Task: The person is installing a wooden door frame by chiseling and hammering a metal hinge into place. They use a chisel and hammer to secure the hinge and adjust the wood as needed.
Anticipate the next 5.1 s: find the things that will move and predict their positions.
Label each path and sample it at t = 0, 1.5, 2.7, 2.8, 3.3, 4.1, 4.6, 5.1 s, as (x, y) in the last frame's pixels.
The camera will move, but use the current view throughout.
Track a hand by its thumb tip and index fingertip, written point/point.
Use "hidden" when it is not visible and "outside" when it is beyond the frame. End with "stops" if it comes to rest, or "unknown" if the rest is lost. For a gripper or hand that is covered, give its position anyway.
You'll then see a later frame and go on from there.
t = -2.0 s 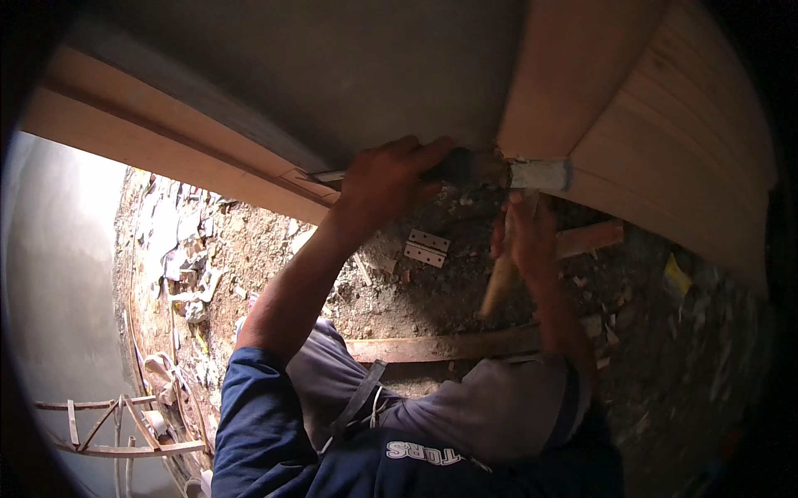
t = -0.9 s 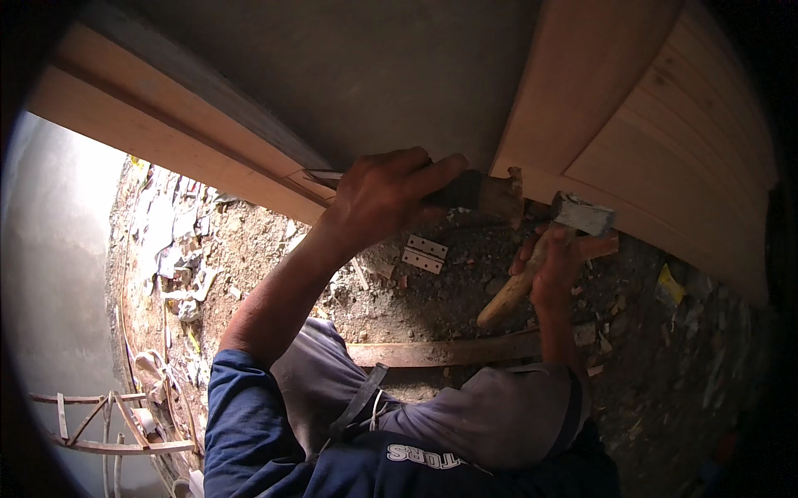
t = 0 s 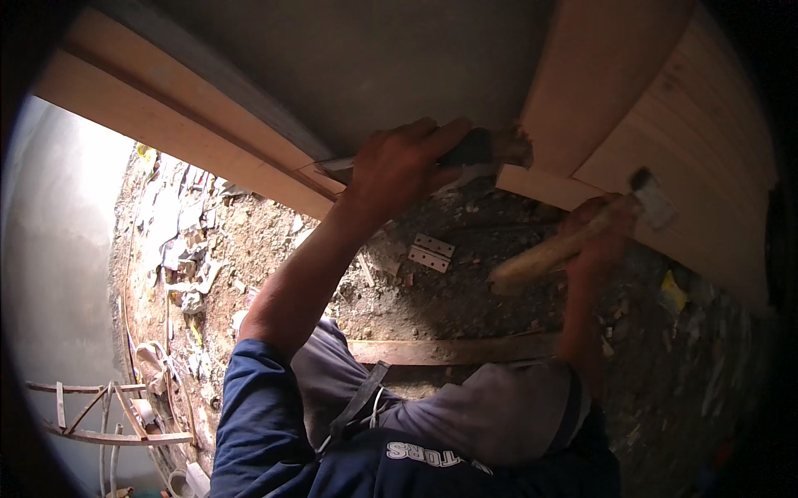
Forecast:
chisel with dark wooden handle: (424, 153) (405, 151) (423, 175) (424, 172) (420, 162) (396, 232) (420, 195) (418, 188)
hammer with wooden handle: (592, 230) (531, 213) (557, 257) (568, 252) (573, 227) (544, 250) (546, 258) (556, 250)
left hand: (450, 171)/(467, 122) (433, 167)/(446, 126) (448, 196)/(462, 149) (446, 193)/(460, 144) (439, 178)/(453, 135) (415, 242)/(434, 220) (451, 215)/(471, 171) (448, 204)/(465, 161)
right hand: (611, 208)/(590, 203) (524, 189)/(515, 202) (577, 231)/(550, 233) (593, 229)/(564, 227) (579, 192)/(550, 197) (548, 225)/(531, 230) (552, 233)/(535, 239) (561, 228)/(542, 233)

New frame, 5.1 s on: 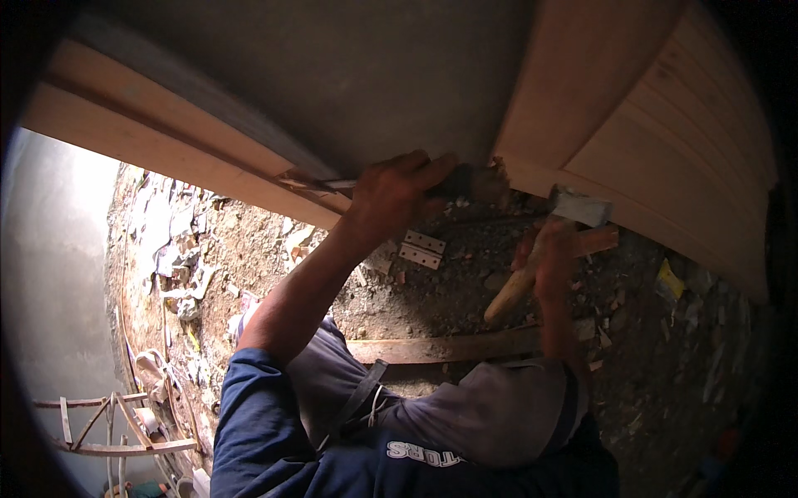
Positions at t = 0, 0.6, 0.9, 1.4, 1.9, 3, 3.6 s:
chisel with dark wooden handle: (405, 186) (400, 175) (400, 175) (378, 249) (411, 190) (405, 174) (374, 254)
hammer with wooden handle: (549, 244) (549, 239) (542, 234) (529, 262) (543, 260) (540, 225) (523, 265)
left hand: (437, 201)/(452, 157) (436, 186)/(445, 142) (432, 182)/(441, 146) (396, 262)/(418, 249) (437, 205)/(450, 163) (435, 185)/(442, 145) (389, 275)/(400, 258)
right hand: (554, 222)/(535, 227) (571, 201)/(549, 203) (540, 202)/(523, 206) (527, 237)/(514, 242) (550, 237)/(531, 240) (528, 196)/(519, 199) (524, 238)/(513, 246)

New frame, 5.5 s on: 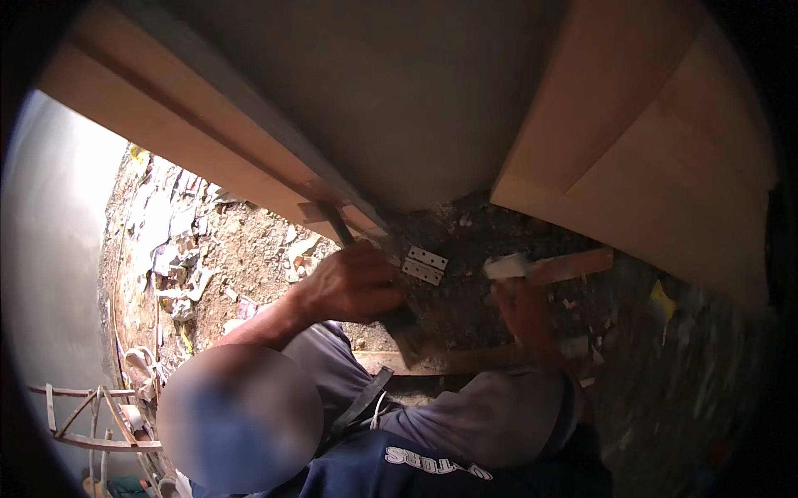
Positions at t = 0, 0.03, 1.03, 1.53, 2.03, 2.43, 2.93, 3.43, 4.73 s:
chisel with dark wooden handle: (377, 289) (378, 291) (227, 197) (225, 205) (408, 271) (419, 210) (421, 185) (422, 173) (416, 168)
hammer with wooden handle: (517, 293) (513, 297) (503, 315) (503, 315) (503, 314) (499, 314) (521, 275) (545, 243) (527, 228)
small rectangular wood chip: (319, 210) (319, 210) (315, 205) (468, 191) (450, 239) stops
left hand: (383, 306)/(388, 298) (390, 309)/(394, 301) (252, 167)/(243, 182) (238, 173)/(231, 184) (434, 298)/(451, 261) (455, 230)/(469, 193) (458, 208)/(467, 164) (457, 192)/(466, 150) (437, 181)/(448, 147)
right hand: (495, 288)/(502, 287) (489, 294)/(500, 288) (337, 235)/(345, 221) (477, 236)/(479, 242) (487, 323)/(494, 296) (496, 329)/(506, 302) (507, 275)/(508, 265) (542, 227)/(532, 221) (509, 213)/(513, 214)

